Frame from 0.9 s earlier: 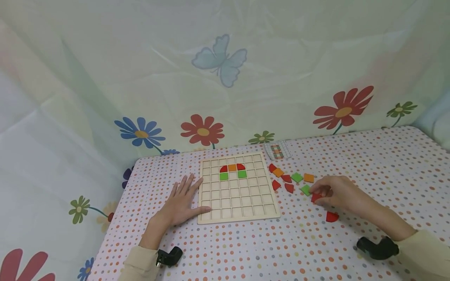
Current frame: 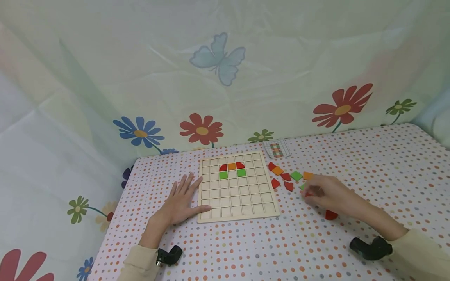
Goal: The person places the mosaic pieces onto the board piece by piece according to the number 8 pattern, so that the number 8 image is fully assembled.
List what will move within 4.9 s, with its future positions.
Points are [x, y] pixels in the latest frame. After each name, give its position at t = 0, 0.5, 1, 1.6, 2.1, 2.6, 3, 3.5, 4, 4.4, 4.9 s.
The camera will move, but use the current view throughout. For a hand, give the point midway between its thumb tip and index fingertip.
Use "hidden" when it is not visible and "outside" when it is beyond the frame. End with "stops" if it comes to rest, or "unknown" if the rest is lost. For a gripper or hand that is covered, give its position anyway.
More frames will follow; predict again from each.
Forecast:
red quarter-circle mosaic piece: [310, 193] [279, 188] [268, 186] [244, 177] [242, 180] stops
orange square mosaic piece: hidden hidden [324, 190] [324, 190] [324, 190] [324, 190] [324, 190] [324, 189] [324, 189] [325, 189] [288, 177]
right hand: [313, 199] [286, 191] [273, 190] [253, 176] [251, 178] [251, 179] [264, 179] [320, 187] [333, 189] [333, 190] [293, 178]

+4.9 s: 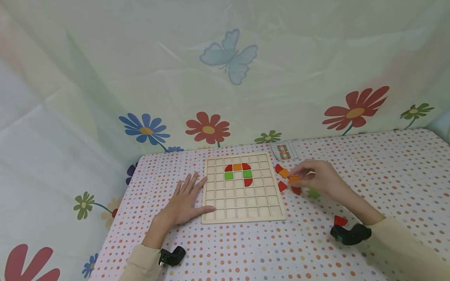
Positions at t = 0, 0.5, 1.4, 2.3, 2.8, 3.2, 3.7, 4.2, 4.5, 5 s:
orange square mosaic piece: [295, 180] [244, 178] [239, 183] stops
red quarter-circle mosaic piece: [340, 221] [340, 221] [340, 221] [340, 221] [340, 221] [341, 222] [341, 223] [314, 207] [268, 184] [229, 180]
right hand: [301, 181] [251, 180] [245, 183] [247, 183] [299, 206] [344, 224] [348, 224] [318, 211] [275, 188] [236, 180]

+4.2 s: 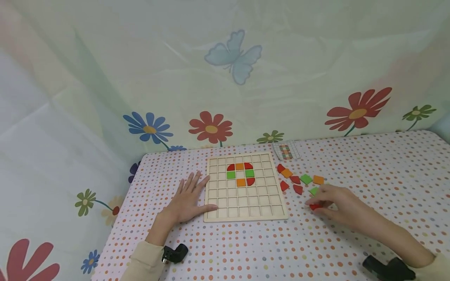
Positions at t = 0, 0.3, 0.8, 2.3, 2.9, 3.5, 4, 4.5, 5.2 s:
red quarter-circle mosaic piece: [316, 206] [270, 184] [232, 179] [232, 182] stops
orange square mosaic piece: [319, 180] [319, 180] [319, 180] [319, 180] [318, 179] [318, 178] [321, 176] [268, 175] [240, 189]
right hand: [320, 211] [277, 187] [239, 179] [240, 183] [299, 177] [327, 179] [328, 177] [277, 177] [248, 190]

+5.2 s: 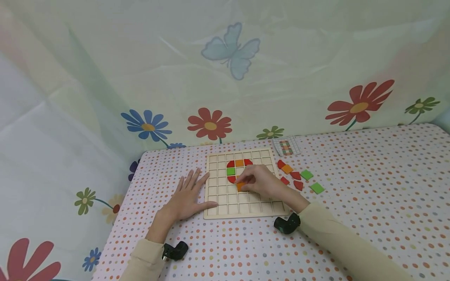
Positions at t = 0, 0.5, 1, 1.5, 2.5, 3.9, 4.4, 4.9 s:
red quarter-circle mosaic piece: [298, 185] [298, 185] [298, 185] [298, 185] [298, 183] [273, 182] [253, 183] [252, 185]
right hand: [248, 187] [248, 188] [248, 188] [252, 188] [304, 187] [276, 187] [260, 186] [259, 184]

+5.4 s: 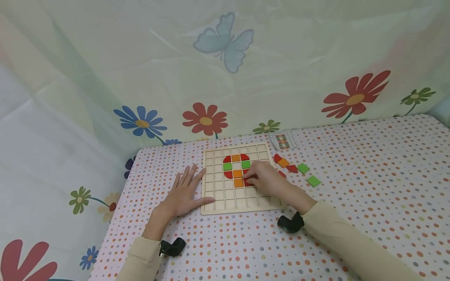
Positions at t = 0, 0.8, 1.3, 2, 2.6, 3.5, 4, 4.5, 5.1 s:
red quarter-circle mosaic piece: [292, 169] [292, 169] [292, 169] [292, 167] [291, 166] [231, 180] [229, 184] stops
right hand: [255, 180] [263, 176] [298, 169] [300, 170] [298, 168] [241, 178] [237, 182] stops

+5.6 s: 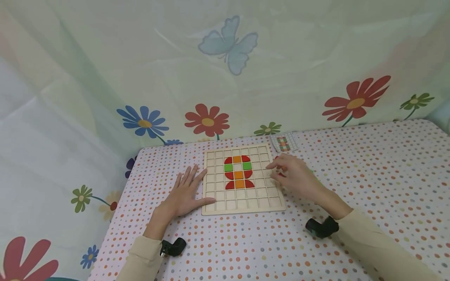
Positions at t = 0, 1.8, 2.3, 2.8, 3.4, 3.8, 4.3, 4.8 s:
green square mosaic piece: hidden [316, 187] [306, 186] [237, 190] [230, 196] stops
right hand: [278, 175] [325, 189] [313, 188] [244, 190] [236, 196] [236, 196] [239, 197] [281, 182]

